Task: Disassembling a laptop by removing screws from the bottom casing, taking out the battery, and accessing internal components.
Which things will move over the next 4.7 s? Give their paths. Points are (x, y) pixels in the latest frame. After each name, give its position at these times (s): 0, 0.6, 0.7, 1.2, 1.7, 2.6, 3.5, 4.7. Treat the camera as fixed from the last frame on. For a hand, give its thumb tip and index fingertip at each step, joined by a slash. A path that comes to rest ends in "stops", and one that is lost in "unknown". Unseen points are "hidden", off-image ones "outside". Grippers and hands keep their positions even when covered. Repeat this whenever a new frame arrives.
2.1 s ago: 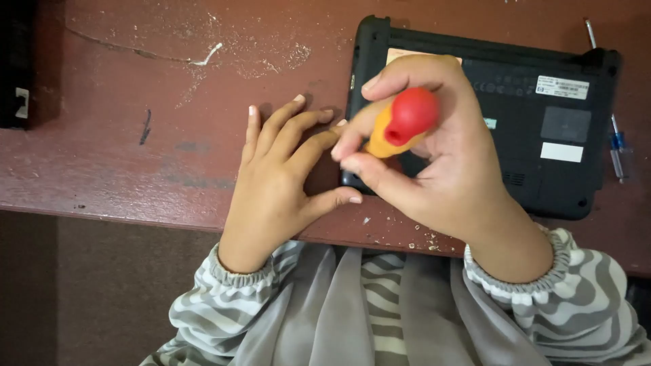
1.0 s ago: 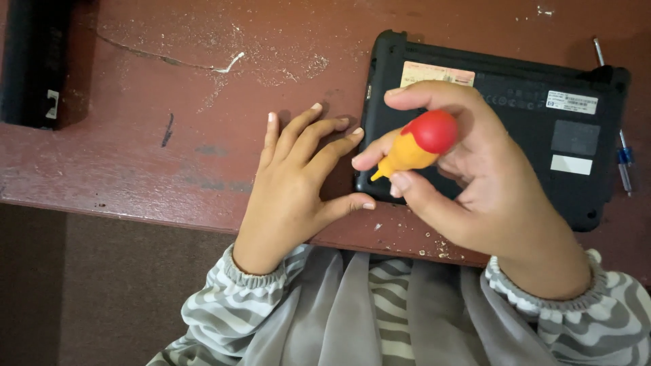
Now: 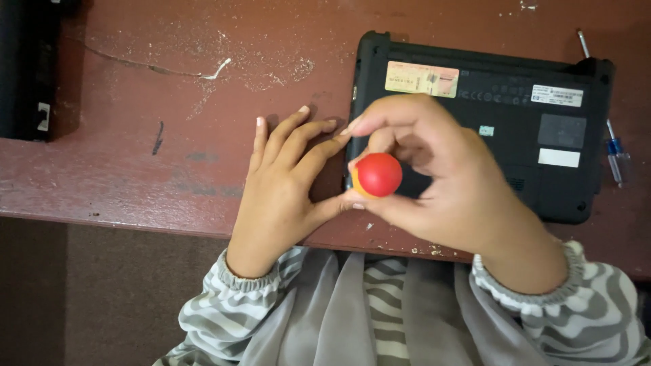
orange screwdriver with red cap: (370, 178) (388, 167) (379, 169) (401, 149) (386, 155) (531, 209) outside outside
left hand: (366, 200)/(347, 133) (368, 201)/(351, 133) (365, 195)/(350, 134) (366, 195)/(349, 134) (366, 199)/(349, 133) (368, 206)/(351, 138) (372, 208)/(352, 137) outside
right hand: (345, 196)/(360, 132) (368, 179)/(367, 131) (356, 186)/(370, 123) (353, 182)/(370, 116) (341, 179)/(367, 132) (384, 185)/(415, 166) (611, 196)/(603, 157) unknown

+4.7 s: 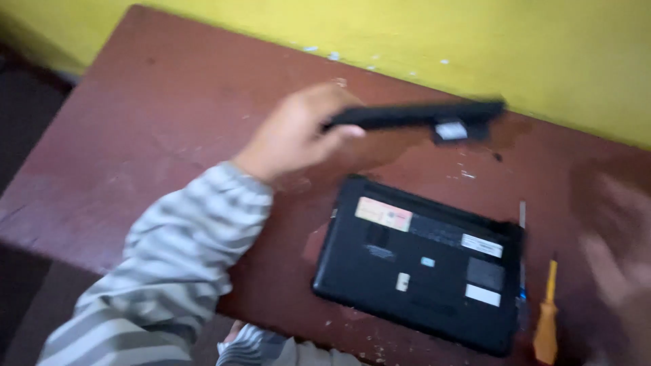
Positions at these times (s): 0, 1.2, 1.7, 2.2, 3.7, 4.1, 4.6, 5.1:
black laptop battery: (415, 116) (442, 203) (449, 209) (454, 218) (443, 213) (443, 213) (445, 214) (431, 212)
left hand: (356, 130)/(356, 109) (390, 172)/(407, 146) (377, 167)/(404, 153) (377, 168)/(404, 156) (385, 193)/(409, 171) (368, 189)/(407, 168) (365, 199)/(408, 172) (365, 203)/(406, 179)

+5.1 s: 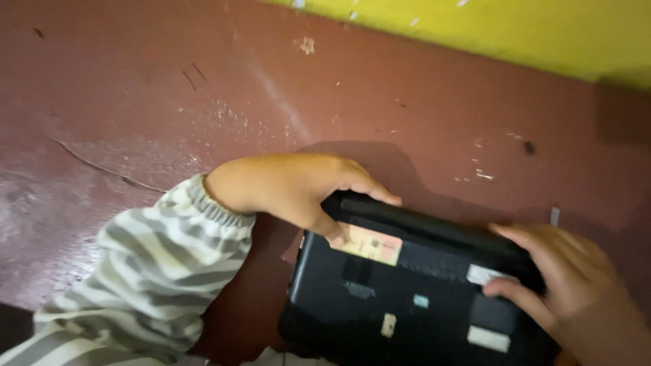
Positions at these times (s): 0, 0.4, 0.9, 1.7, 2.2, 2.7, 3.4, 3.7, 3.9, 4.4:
black HP laptop: (415, 302) (415, 347) (416, 350) (419, 357) outside outside outside outside outside outside
black laptop battery: (432, 232) (444, 237) (449, 240) (449, 241) (435, 218) (422, 236) hidden hidden hidden hidden
left hand: (341, 241)/(399, 203) (345, 236)/(383, 208) (350, 229)/(380, 203) (434, 267)/(406, 220) (349, 354)/(310, 252) outside outside outside outside outside
right hand: (488, 285)/(497, 229) (521, 268)/(498, 225) (514, 276)/(500, 232) (471, 254)/(493, 238) (484, 267)/(502, 235) (392, 237)/(403, 206) (600, 352)/(517, 298) (595, 350)/(560, 295) (580, 343)/(566, 290) (560, 333)/(589, 305)

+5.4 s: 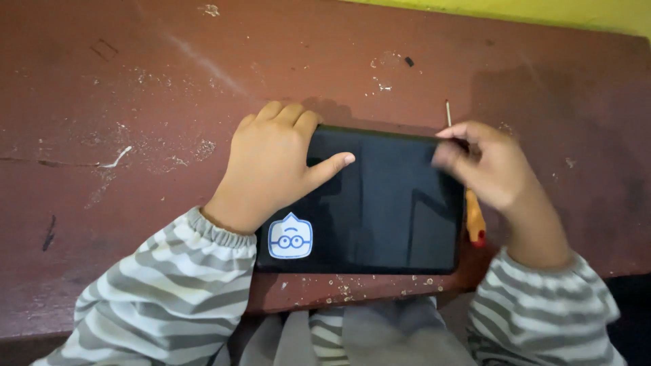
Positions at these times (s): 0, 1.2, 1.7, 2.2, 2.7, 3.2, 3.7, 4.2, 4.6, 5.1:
black HP laptop: (361, 200) (340, 225) (241, 251) (404, 223) (353, 224) (357, 224) (356, 227) (351, 223) (351, 218) (364, 216)
black laptop battery: hidden hidden hidden (397, 130) (343, 153) (350, 153) (345, 154) (352, 149) (357, 140) (352, 146)
left hand: (349, 158)/(307, 138) (278, 147)/(259, 155) (208, 142)/(238, 97) (418, 145)/(410, 83) (406, 164)/(391, 134) (364, 168)/(336, 149) (362, 166)/(333, 156) (368, 156)/(337, 148) (372, 147)/(334, 146) (289, 173)/(293, 128)
right hand: (440, 152)/(441, 141) (334, 316)/(363, 241) outside/(376, 294) (435, 330)/(495, 265) (443, 273)/(467, 228) (439, 186)/(427, 157) (439, 186)/(424, 159) (436, 186)/(423, 160) (438, 182)/(426, 156) (588, 199)/(513, 138)

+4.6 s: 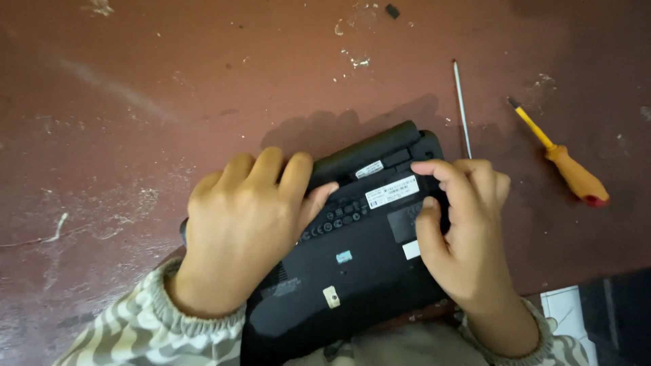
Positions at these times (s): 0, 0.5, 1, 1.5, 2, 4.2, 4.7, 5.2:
black HP laptop: (331, 256) (330, 283) (322, 278) (324, 271) (349, 266) (349, 266) (349, 266) (336, 235)
black laptop battery: (315, 171) (301, 196) (293, 193) (289, 196) (289, 196) outside outside outside
orange screwdriver with red cap: (559, 156) (559, 156) (559, 156) hidden hidden (568, 164) (568, 177) (568, 177)
left hand: (336, 178)/(285, 189) (220, 254)/(219, 186) (193, 253)/(216, 212) (181, 267)/(198, 215) (180, 268)/(175, 193) (11, 322)/outside outside/(196, 273) (273, 337)/(217, 246)
right hand: (435, 203)/(416, 169) outside/(536, 172) outside/(404, 258) (383, 190)/(385, 131) (388, 172)/(375, 133) (570, 169)/(583, 163) (455, 323)/(484, 227) (467, 298)/(507, 199)

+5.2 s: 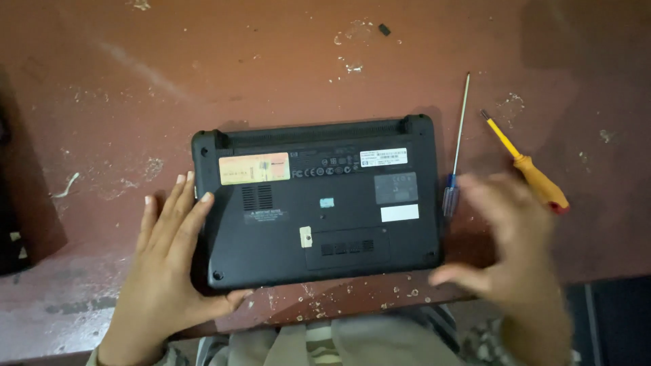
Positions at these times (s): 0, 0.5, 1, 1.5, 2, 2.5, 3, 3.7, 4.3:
black HP laptop: (318, 203) (317, 195) (318, 143) (320, 135) stops
orange screwdriver with red cap: (526, 166) (561, 179) (524, 106) (463, 124) (473, 157) (455, 126) (457, 98) (453, 127) (452, 139)
left hand: (252, 294)/(212, 195) (263, 277)/(220, 188) (274, 234)/(224, 126) (294, 221)/(276, 97) (294, 215)/(277, 93) (293, 216)/(276, 94) (290, 223)/(274, 96) (289, 225)/(274, 101) (289, 226)/(271, 102)
right hand: (433, 272)/(471, 183) (590, 200)/(618, 181) (579, 105)/(509, 90) (466, 141)/(458, 124) (440, 181)/(474, 145) (456, 142)/(443, 139) (428, 109)/(424, 105) (437, 117)/(493, 78) (435, 128)/(472, 106)

